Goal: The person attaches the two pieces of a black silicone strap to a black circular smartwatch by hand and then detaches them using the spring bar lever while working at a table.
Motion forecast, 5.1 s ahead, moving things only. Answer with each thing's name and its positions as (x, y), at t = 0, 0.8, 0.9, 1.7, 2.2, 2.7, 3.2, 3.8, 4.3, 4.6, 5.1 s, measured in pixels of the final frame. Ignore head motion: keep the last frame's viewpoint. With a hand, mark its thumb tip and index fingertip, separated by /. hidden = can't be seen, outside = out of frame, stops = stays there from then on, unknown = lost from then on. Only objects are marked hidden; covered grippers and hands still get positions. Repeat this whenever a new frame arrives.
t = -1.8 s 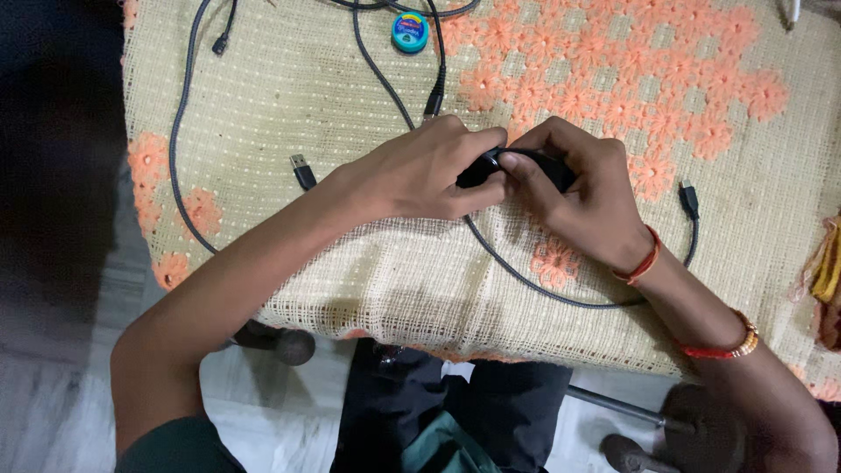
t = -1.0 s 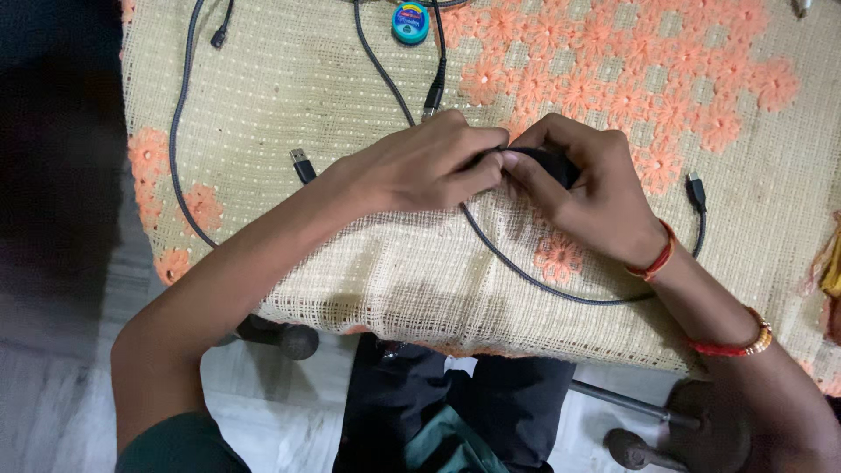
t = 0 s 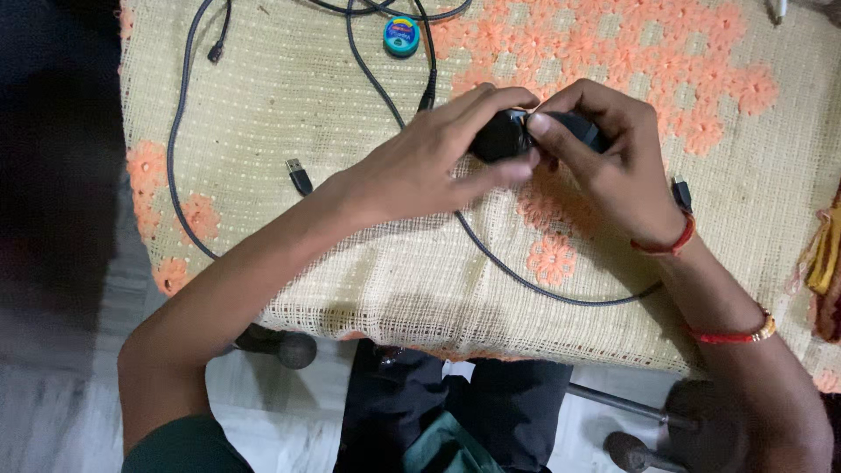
black round smartwatch with one strap half: (499, 137) (486, 166) (487, 168) (488, 170) (492, 174) (495, 171) (495, 176) (483, 165) (485, 146) (477, 126) (485, 137)
black silicone strap piece with buckle: (576, 130) (554, 157) (557, 159) (553, 157) (552, 160) (555, 159) (556, 161) (557, 157) (552, 136) (570, 133) (556, 161)
left hand: (523, 179)/(532, 109) (473, 177)/(483, 135) (470, 183)/(481, 135) (468, 181)/(480, 136) (462, 150)/(471, 138) (472, 146)/(468, 141) (479, 150)/(466, 151) (474, 162)/(481, 130) (520, 181)/(484, 101) (512, 155)/(481, 90) (496, 105)/(475, 133)
right hand: (538, 124)/(533, 128) (518, 162)/(509, 161) (520, 165)/(508, 160) (522, 168)/(518, 156) (517, 168)/(513, 159) (521, 165)/(515, 149) (519, 167)/(513, 150) (519, 161)/(512, 149) (528, 144)/(526, 121) (534, 140)/(550, 125) (527, 180)/(551, 145)

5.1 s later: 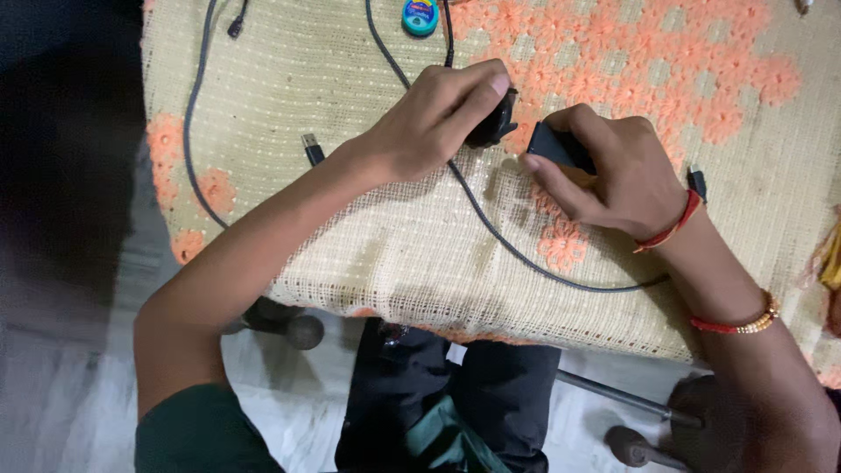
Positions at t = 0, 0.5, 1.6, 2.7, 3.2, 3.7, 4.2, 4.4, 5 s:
black round smartwatch with one strap half: (491, 122) (493, 141) (499, 163) (498, 160) (493, 158) (498, 161) (500, 171) stops
black silicone strap piece with buckle: (562, 148) (551, 161) (546, 172) (543, 168) (545, 162) (554, 155) stops
left hand: (503, 88)/(482, 118) (512, 99)/(483, 140) (524, 121)/(479, 169) (523, 119)/(485, 166) (516, 119)/(514, 130) (513, 126)/(512, 120) (515, 145)/(492, 132) (516, 149)/(491, 126) (515, 144)/(490, 122)
right hand: (533, 167)/(558, 132) (524, 180)/(550, 143) (521, 190)/(553, 157) (521, 184)/(551, 156) (519, 180)/(540, 158) (527, 158)/(527, 159) (527, 165)/(521, 166) stops

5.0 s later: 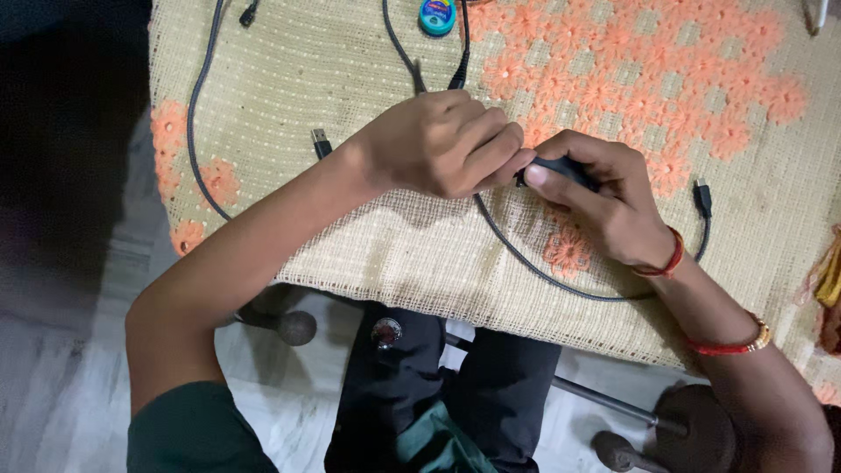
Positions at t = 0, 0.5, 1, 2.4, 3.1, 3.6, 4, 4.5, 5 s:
black round smartwatch with one strap half: (518, 179) (515, 171) (507, 175) (503, 169) (511, 174) (516, 169) (520, 166) (525, 162) (534, 162)
black silicone strap piece with buckle: (568, 171) (561, 166) (562, 170) (563, 161) (571, 156) (574, 158) (578, 160) stops
left hand: (529, 153)/(505, 129) (522, 144)/(496, 138) (522, 145)/(507, 133) (520, 133)/(510, 124) (525, 141)/(510, 137) (527, 147)/(511, 132) (529, 145)/(522, 123) (531, 135)/(521, 115) (540, 128)/(532, 114)
right hand: (534, 174)/(527, 176) (531, 168)/(534, 160) (529, 163)/(531, 155) (522, 161)/(524, 153) (534, 159)/(524, 149) (534, 149)/(530, 142) (536, 145)/(533, 142) (544, 138)/(543, 131) (551, 131)/(550, 124)

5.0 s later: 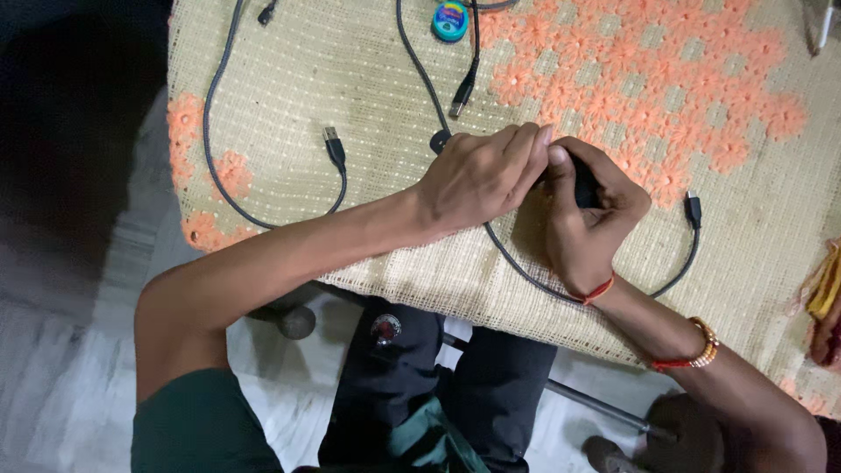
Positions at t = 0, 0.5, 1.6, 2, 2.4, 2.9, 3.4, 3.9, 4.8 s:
black round smartwatch with one strap half: (537, 181) (533, 174) (520, 171) (520, 162) (511, 155) (510, 160) (512, 169) (510, 170) (518, 170)
black silicone strap piece with buckle: (585, 183) (594, 167) (590, 165) (591, 161) (593, 159) (583, 164) (580, 166) (577, 167) (593, 171)
left hand: (545, 149)/(537, 134) (548, 140)/(546, 125) (537, 136)/(545, 111) (542, 134)/(563, 106) (536, 191)/(529, 141) (533, 194)/(527, 151) (534, 188)/(521, 156) (527, 186)/(518, 160) (532, 200)/(524, 166)
right hand: (556, 152)/(555, 145) (555, 147)/(551, 164) (548, 158)/(544, 156) (552, 154)/(542, 159) (552, 151)/(540, 157) (547, 172)/(542, 164) (545, 166)/(542, 149) (540, 163)/(537, 153) (556, 169)/(554, 156)

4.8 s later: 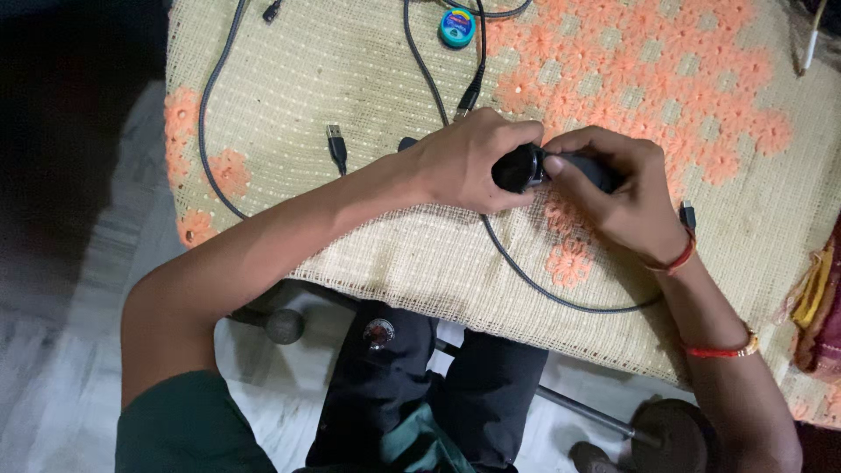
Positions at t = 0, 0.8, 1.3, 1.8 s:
black round smartwatch with one strap half: (516, 168) (520, 190) (519, 149) (528, 153)
black silicone strap piece with buckle: (589, 169) (576, 183) (571, 146) (568, 155)
left hand: (529, 197)/(523, 164) (531, 220)/(526, 190) (538, 161)/(529, 142) (544, 140)/(565, 112)
right hand: (553, 167)/(551, 155) (561, 188)/(575, 188) (593, 130)/(579, 124) (578, 130)/(560, 136)

